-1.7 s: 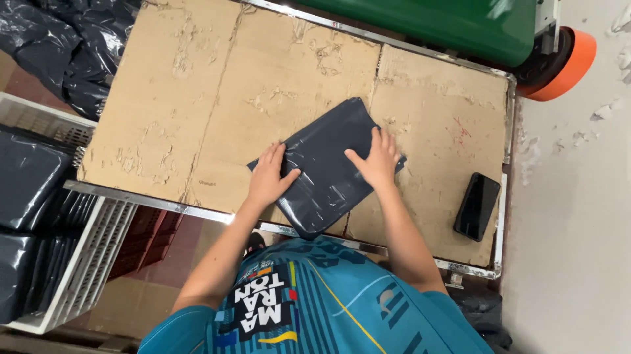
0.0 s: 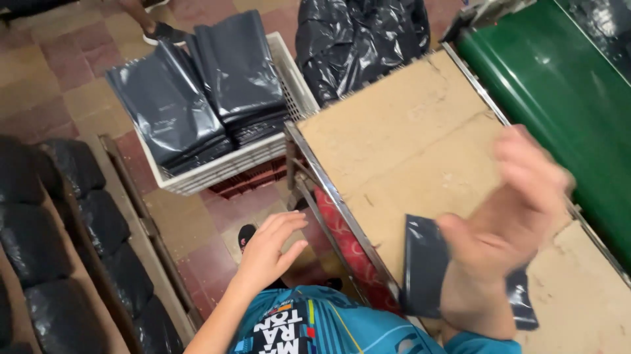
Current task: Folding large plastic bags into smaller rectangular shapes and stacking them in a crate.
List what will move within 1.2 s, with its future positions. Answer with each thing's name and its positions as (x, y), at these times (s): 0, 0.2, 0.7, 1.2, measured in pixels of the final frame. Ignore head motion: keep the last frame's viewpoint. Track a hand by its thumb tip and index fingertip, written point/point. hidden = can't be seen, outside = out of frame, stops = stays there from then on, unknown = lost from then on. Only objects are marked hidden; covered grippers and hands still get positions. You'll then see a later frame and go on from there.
left hand: (305, 241)/(306, 225) (245, 206)/(250, 198) (29, 62)/(113, 37) (66, 54)/(137, 38)
right hand: (440, 217)/(509, 170) (302, 165)/(324, 127) (272, 80)/(247, 60) (276, 73)/(258, 61)

